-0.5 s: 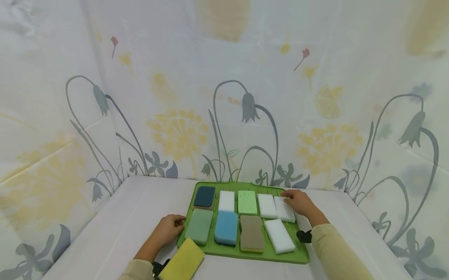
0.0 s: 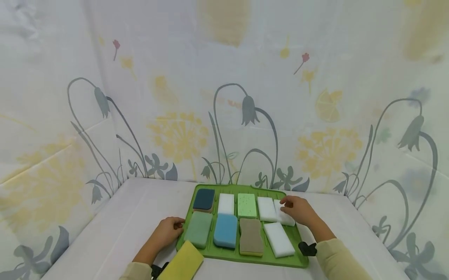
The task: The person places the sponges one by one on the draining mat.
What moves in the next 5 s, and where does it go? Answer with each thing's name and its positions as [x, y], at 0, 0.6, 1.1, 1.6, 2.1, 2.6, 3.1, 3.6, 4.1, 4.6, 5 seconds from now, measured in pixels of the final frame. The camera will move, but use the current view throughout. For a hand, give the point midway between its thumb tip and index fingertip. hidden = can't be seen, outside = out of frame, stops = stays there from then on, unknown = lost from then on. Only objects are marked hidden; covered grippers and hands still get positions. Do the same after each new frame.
white sponge: [279, 239] [278, 240] [278, 240] [275, 241] [274, 242] [274, 243] [270, 239] stops
right hand: [282, 206] [281, 228] [281, 235] [279, 238] [279, 236] [272, 233] [254, 235] [237, 237] [222, 240] [210, 241] [202, 244]

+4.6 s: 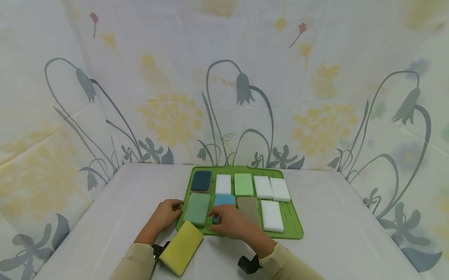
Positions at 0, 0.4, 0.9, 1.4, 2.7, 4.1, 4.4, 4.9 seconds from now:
yellow sponge: [181, 248] [181, 248] [181, 248] [180, 247] [177, 255] [239, 234] [251, 228] [268, 220]
right hand: [209, 222] [202, 225] [197, 225] [191, 225] [188, 232] [241, 211] [252, 207] [269, 200]

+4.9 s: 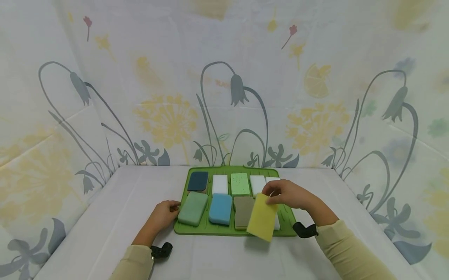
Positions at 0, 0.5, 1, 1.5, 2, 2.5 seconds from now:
yellow sponge: [262, 217] [278, 215] [291, 216] [291, 216] [287, 215] [286, 215]
right hand: [265, 199] [278, 197] [287, 199] [286, 200] [280, 200] [282, 200]

